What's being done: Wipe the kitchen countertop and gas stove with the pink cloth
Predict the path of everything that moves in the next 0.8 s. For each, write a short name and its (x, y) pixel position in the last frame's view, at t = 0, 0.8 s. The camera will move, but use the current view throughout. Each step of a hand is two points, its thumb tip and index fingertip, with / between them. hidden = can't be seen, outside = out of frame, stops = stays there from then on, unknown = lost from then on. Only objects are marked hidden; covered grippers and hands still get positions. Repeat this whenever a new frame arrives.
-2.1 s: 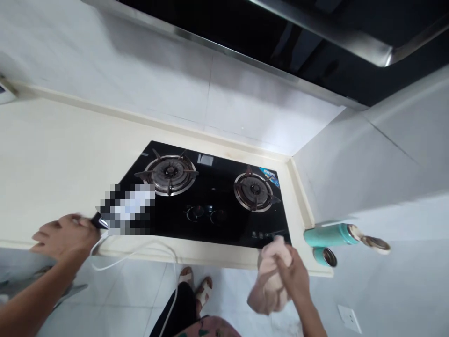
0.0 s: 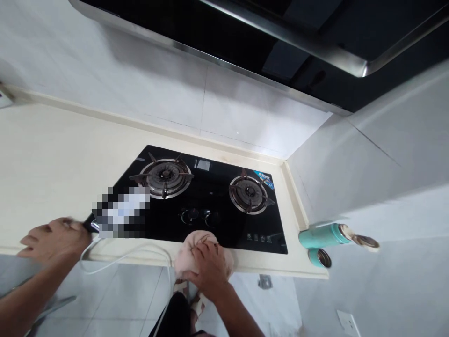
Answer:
pink cloth: (200, 253) (228, 247)
left hand: (79, 220)/(58, 228) (75, 221)/(67, 225)
right hand: (187, 271)/(194, 250) (221, 252)/(227, 242)

